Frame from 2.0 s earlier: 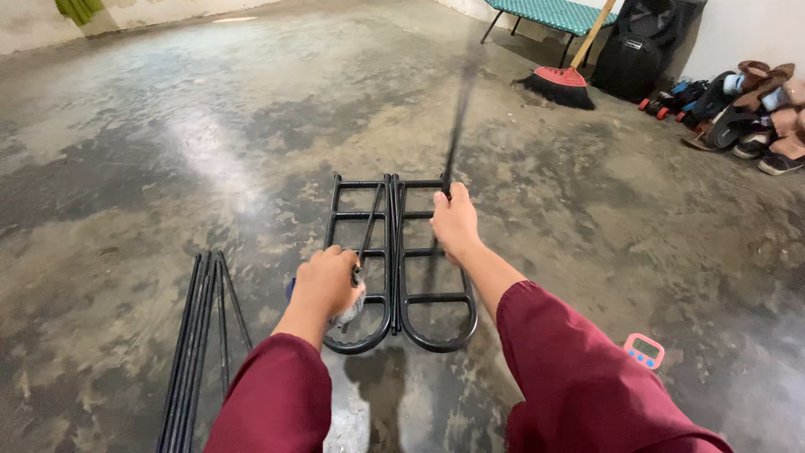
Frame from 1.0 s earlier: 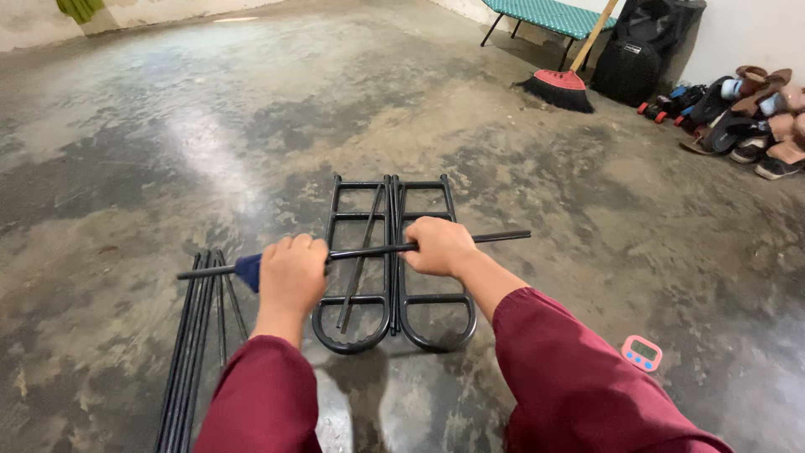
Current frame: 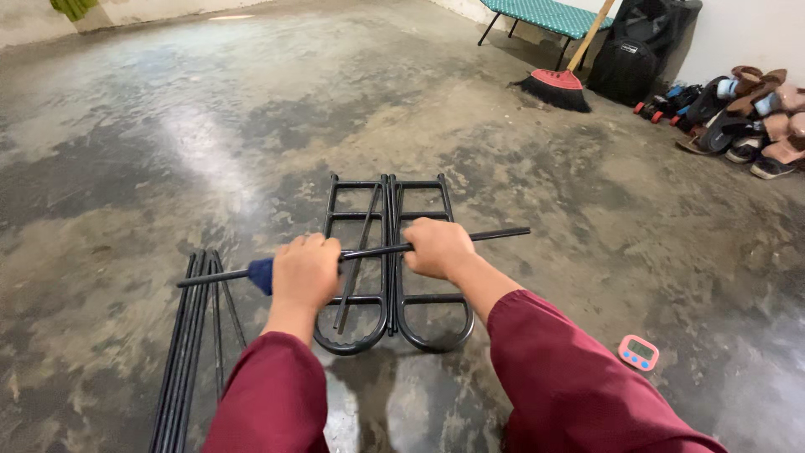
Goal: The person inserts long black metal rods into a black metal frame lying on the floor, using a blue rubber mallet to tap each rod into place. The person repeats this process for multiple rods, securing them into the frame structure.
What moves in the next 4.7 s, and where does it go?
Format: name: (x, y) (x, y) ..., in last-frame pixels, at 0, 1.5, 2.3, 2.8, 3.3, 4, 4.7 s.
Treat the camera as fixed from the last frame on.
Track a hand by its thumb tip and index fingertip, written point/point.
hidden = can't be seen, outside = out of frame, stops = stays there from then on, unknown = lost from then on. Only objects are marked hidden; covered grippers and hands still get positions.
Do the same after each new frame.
long black metal rod: (356, 254) (342, 258) (367, 254) (357, 256) (373, 255) (366, 255) (396, 257)
blue and gray cloth: (273, 274) (301, 269) (255, 279) (279, 271) (252, 283) (264, 278) (288, 279)
left hand: (328, 259)/(331, 255) (356, 259)/(360, 255) (312, 264)/(316, 255) (337, 258)/(339, 253) (311, 268)/(309, 261) (324, 270)/(325, 256) (348, 274)/(348, 261)
right hand: (408, 255)/(415, 247) (398, 265)/(405, 260) (422, 256)/(429, 253) (415, 258)/(422, 255) (430, 256)/(435, 252) (422, 256)/(430, 251) (389, 269)/(394, 261)

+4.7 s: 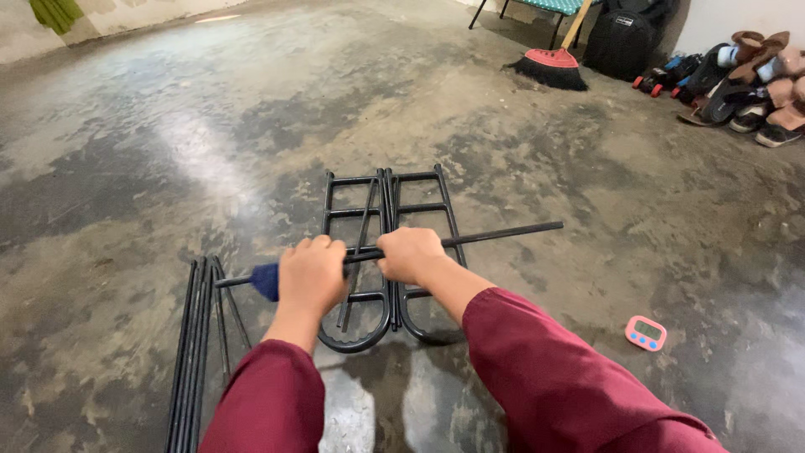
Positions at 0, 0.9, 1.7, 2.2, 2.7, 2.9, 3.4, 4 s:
long black metal rod: (387, 252) (414, 245) (424, 241) (424, 236) (392, 252) (413, 243) (406, 224) (406, 177)
blue and gray cloth: (278, 281) (258, 290) (259, 293) (262, 285) (270, 285) (249, 295) (313, 312) (374, 305)
left hand: (340, 271)/(338, 258) (315, 273)/(314, 263) (315, 283)/(308, 267) (320, 275)/(318, 263) (331, 273)/(329, 262) (308, 279)/(305, 267) (333, 273)/(317, 274) (374, 261)/(361, 263)
right hand: (382, 264)/(386, 256) (397, 258)/(405, 253) (421, 252)/(429, 248) (412, 251)/(419, 248) (384, 263)/(390, 259) (406, 255)/(413, 251) (429, 236)/(430, 210) (367, 252)/(377, 265)

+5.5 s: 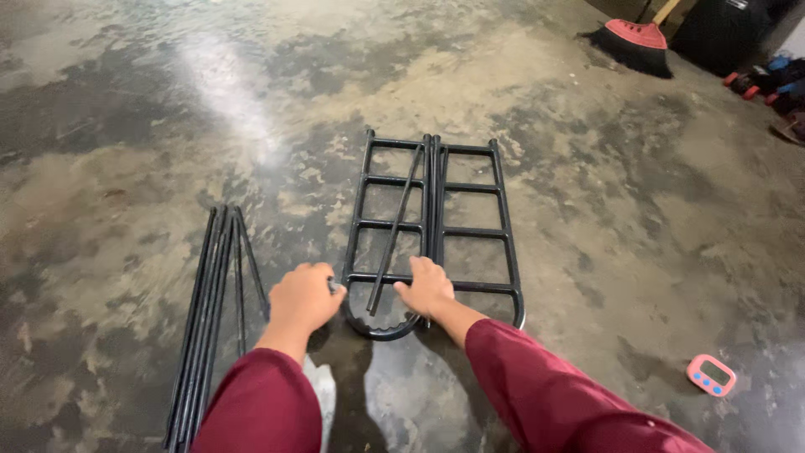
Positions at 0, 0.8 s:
blue and gray cloth: (324, 292) (229, 342)
left hand: (341, 289)/(329, 278) (235, 331)/(218, 325)
right hand: (398, 286)/(415, 259) (294, 371)/(292, 352)

